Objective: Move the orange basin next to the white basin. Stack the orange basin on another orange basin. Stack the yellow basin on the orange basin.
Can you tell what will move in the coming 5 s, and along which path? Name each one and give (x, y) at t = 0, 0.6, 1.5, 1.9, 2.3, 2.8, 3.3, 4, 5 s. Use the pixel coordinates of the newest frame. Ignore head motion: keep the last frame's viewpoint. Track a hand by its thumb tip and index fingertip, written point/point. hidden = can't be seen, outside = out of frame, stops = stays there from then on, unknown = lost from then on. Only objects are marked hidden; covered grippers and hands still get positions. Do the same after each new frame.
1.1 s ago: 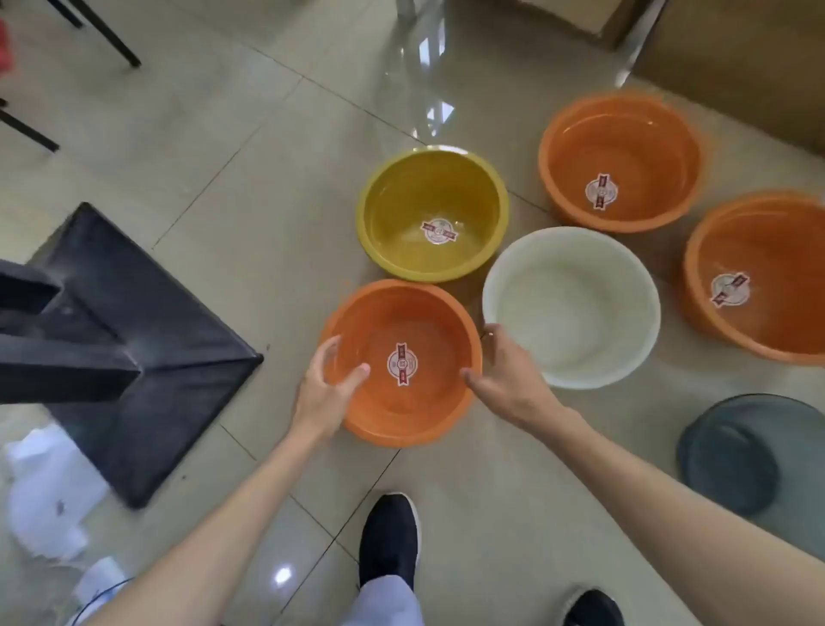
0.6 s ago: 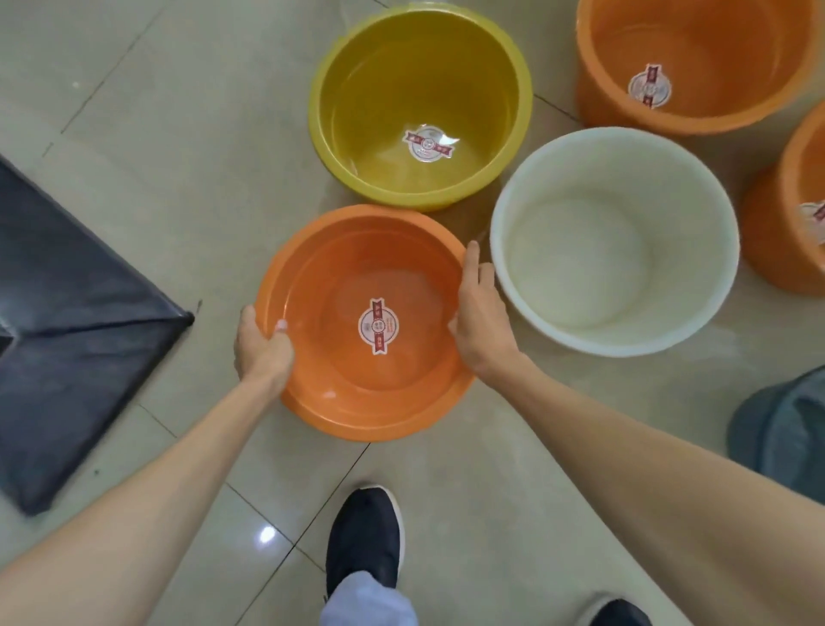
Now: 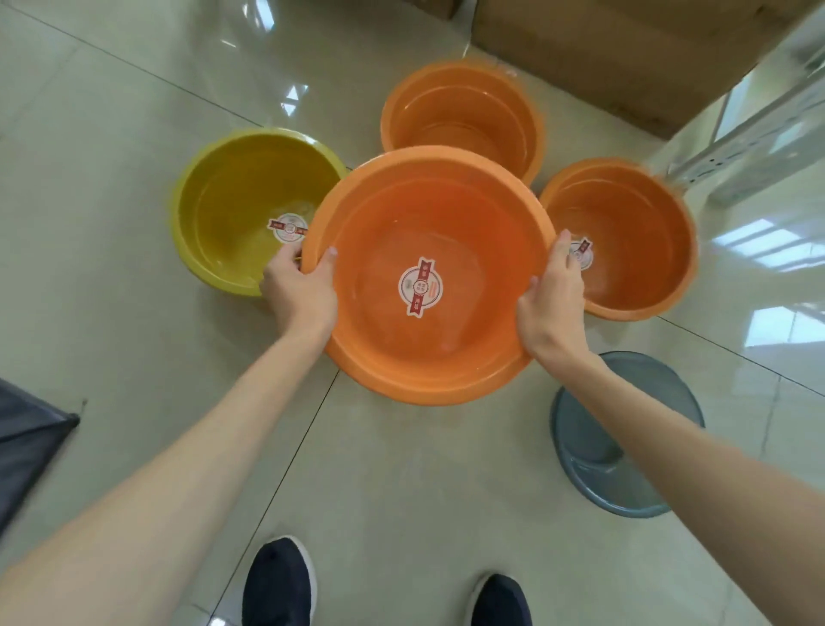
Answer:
orange plastic basin: (429, 275) (432, 304) (434, 345) (434, 345) hidden hidden hidden hidden hidden
orange plastic basin: (621, 239) (621, 239) (598, 224) (589, 217) (453, 307) (438, 334) (435, 342) stops
yellow plastic basin: (251, 210) (251, 210) (251, 210) (251, 210) (251, 210) (251, 210) (268, 212) (263, 215) (471, 135)
left hand: (331, 246)/(326, 256) (355, 298)/(344, 300) (560, 246)/(544, 219) (527, 248)/(524, 191) (374, 347)/(336, 302) (371, 363)/(340, 327) (227, 261)/(204, 259) (225, 262)/(201, 263) (406, 162)/(381, 144)
right hand: (540, 285)/(575, 226) (496, 320)/(536, 275) (657, 295)/(686, 285) (686, 303)/(694, 278) (536, 353)/(576, 321) (506, 380)/(542, 346) (330, 223)/(362, 188) (343, 227)/(364, 183) (523, 193)/(541, 174)

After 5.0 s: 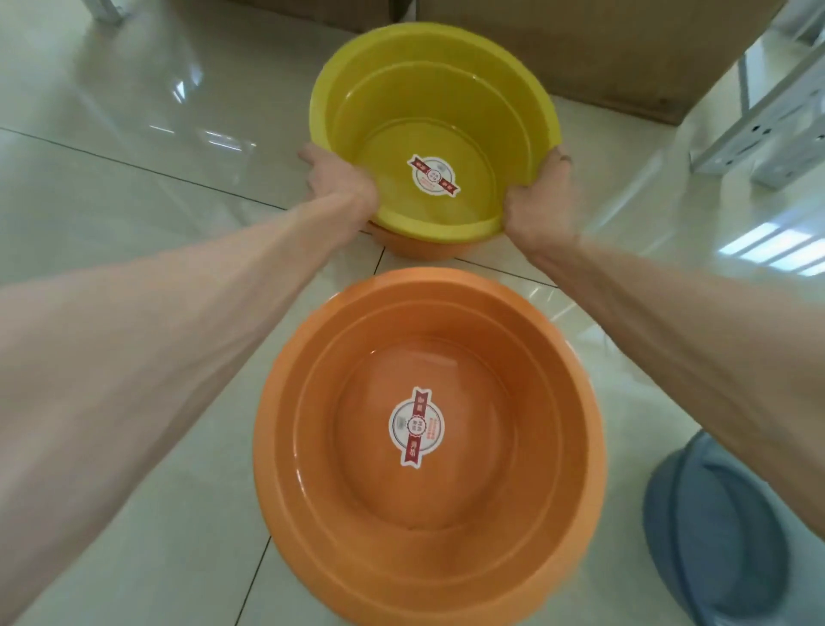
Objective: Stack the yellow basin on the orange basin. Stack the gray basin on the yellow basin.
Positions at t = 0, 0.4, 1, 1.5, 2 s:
orange plastic basin: (423, 245) (440, 216) hidden hidden hidden
yellow plastic basin: (434, 132) (447, 81) (439, 454) stops
gray translucent basin: (741, 542) (741, 542) (741, 542) (741, 542) (690, 507)
left hand: (345, 175)/(309, 161) (338, 128)/(333, 106) (289, 569)/(227, 441) (358, 536)/(243, 425) (728, 524)/(695, 475)
right hand: (524, 195)/(543, 167) (560, 144)/(566, 116) (623, 523)/(673, 417) (625, 522)/(666, 442) outside

